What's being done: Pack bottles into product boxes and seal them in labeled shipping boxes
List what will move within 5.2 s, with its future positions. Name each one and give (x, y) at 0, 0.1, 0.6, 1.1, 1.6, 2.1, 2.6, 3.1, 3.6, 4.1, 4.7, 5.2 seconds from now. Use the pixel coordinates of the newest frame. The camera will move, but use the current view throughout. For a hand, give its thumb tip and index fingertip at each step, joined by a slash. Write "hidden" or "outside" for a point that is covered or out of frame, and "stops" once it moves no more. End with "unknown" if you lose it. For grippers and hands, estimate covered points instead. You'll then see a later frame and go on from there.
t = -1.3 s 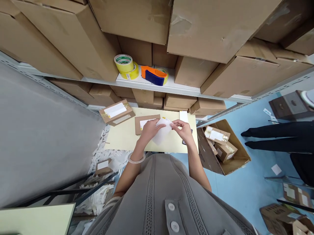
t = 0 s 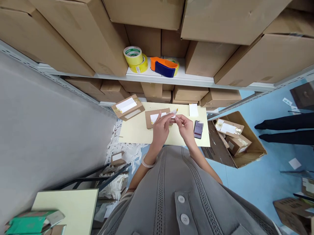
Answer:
white shipping label: (171, 116) (171, 116) (172, 119) (168, 120) (133, 125) (87, 176) (86, 197) (97, 169) (134, 136) (157, 120) (158, 118) (159, 118)
label backing sheet: hidden hidden hidden hidden (147, 123) (124, 126) (77, 145) hidden hidden hidden hidden hidden
left hand: (169, 119)/(176, 115) (169, 119)/(176, 115) (168, 121)/(174, 118) (167, 120)/(169, 122) (120, 128)/(126, 131) (71, 195)/(80, 193) (72, 220)/(82, 216) (80, 184)/(88, 185) (116, 140)/(119, 141) (147, 120)/(147, 122) (151, 118)/(150, 120) (152, 119)/(152, 120)
right hand: (175, 118)/(172, 118) (175, 118)/(172, 119) (174, 119)/(172, 121) (170, 123)/(167, 124) (158, 124)/(157, 128) (126, 121)/(130, 125) (88, 154)/(77, 146) (130, 148)/(119, 141) (142, 134)/(141, 134) (162, 118)/(163, 118) (165, 115)/(166, 116) (166, 116)/(166, 117)

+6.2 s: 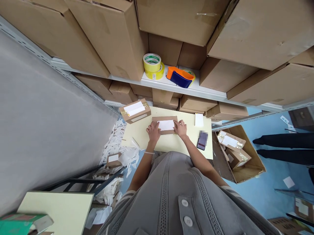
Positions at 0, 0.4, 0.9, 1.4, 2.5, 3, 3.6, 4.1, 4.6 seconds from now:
white shipping label: (166, 125) (166, 125) (166, 125) (166, 125) (166, 125) (166, 126) (164, 125) (131, 100) (131, 101)
small brown shipping box: (165, 125) (165, 125) (165, 125) (165, 125) (165, 125) (166, 126) (163, 125) (131, 102) (133, 104)
left hand: (159, 129)/(159, 123) (139, 142)/(139, 141) (127, 152)/(125, 150) (119, 141)/(115, 139) (149, 130)/(148, 125) (153, 132)/(153, 128) (150, 134)/(151, 129) (115, 114)/(117, 110) (109, 133)/(107, 128)
right hand: (175, 127)/(174, 121) (179, 131)/(178, 126) (178, 134)/(178, 129) (179, 136)/(179, 131) (176, 129)/(177, 125) (174, 130)/(176, 129) (175, 128)/(175, 129) (145, 101)/(146, 101) (155, 109)/(157, 103)

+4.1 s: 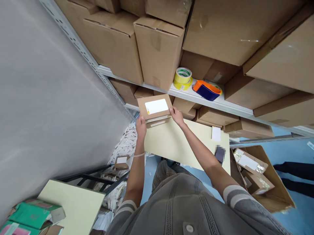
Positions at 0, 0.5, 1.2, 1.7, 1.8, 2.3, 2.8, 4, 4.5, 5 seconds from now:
green and pink product box: (30, 214) (30, 214) (30, 214) (30, 214) (30, 214) (30, 214) (30, 214) outside outside outside
left hand: (142, 118)/(142, 114) (135, 134)/(132, 129) (154, 197)/(139, 191) unknown
right hand: (169, 108)/(169, 109) (180, 117)/(180, 112) (208, 152)/(203, 139) (184, 189)/(175, 167) (178, 203)/(168, 178) outside outside outside/(17, 226) outside outside/(157, 228)

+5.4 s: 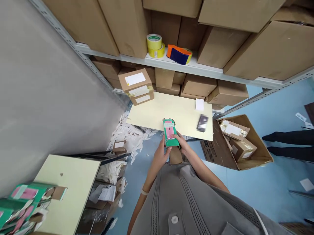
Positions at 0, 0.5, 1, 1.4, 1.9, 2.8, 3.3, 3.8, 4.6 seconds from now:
green and pink product box: (170, 133) (170, 116) (170, 111) (169, 112) (170, 112) (171, 112) (171, 112) (176, 111) (172, 110)
cream bottle with silver lid: hidden (171, 121) (169, 112) (168, 114) (168, 113) (168, 111) (168, 113) (174, 113) (170, 113)
left hand: (170, 147)/(165, 135) (169, 124)/(167, 117) (167, 111)/(168, 104) (168, 115)/(167, 108) (168, 114)/(167, 109) (167, 114)/(167, 109) (166, 117)/(167, 110) (172, 114)/(176, 109) (169, 115)/(167, 107)
right hand: (172, 136)/(173, 130) (169, 117)/(169, 120) (167, 112)/(168, 113) (168, 112)/(166, 115) (169, 120)/(168, 107) (169, 118)/(170, 107) (166, 121)/(168, 106) (171, 118)/(173, 108) (172, 113)/(169, 110)

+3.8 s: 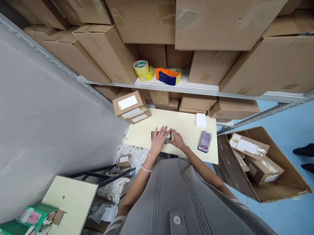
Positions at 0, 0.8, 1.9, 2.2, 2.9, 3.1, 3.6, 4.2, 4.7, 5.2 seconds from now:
green and pink product box: (167, 137) (163, 137) (166, 134) (166, 134) (154, 124) (154, 125) (147, 127) (149, 130) stops
cream bottle with silver lid: (168, 136) (164, 135) (166, 130) (170, 120) (194, 133) (192, 131) (183, 131) (186, 132) (161, 124) (166, 113)
left hand: (165, 138)/(170, 131) (163, 138)/(161, 129) (166, 135)/(165, 127) (166, 137)/(164, 128) (154, 125)/(151, 119) (156, 127)/(151, 118) (151, 130)/(142, 125) (186, 142)/(182, 126) (157, 116)/(160, 118) (162, 125)/(166, 112)
right hand: (166, 141)/(168, 130) (167, 136)/(163, 132) (167, 135)/(164, 129) (178, 123)/(176, 111) (199, 136)/(205, 128) (198, 134)/(204, 127) (190, 131)/(195, 126) (186, 132)/(191, 126) (171, 140)/(176, 124) (179, 120)/(170, 125)

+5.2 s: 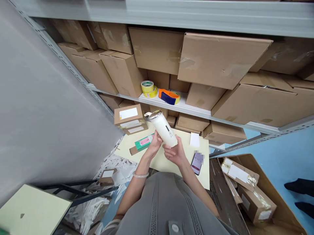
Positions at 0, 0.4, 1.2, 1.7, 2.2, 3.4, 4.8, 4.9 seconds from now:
cream bottle with silver lid: (163, 129) (159, 130) (164, 133) (156, 119) (155, 123) (152, 129) (168, 134) (169, 134)
left hand: (159, 139)/(163, 128) (164, 140)/(157, 129) (154, 137)/(144, 124) (157, 130)/(157, 117) (157, 130)/(151, 122) (141, 131)/(149, 126) unknown
right hand: (174, 136)/(165, 140) (171, 141)/(166, 145) (178, 135)/(171, 136) (157, 127)/(153, 139) (165, 131)/(171, 125) (145, 138)/(156, 126) (180, 142)/(177, 140) (182, 143)/(178, 140)

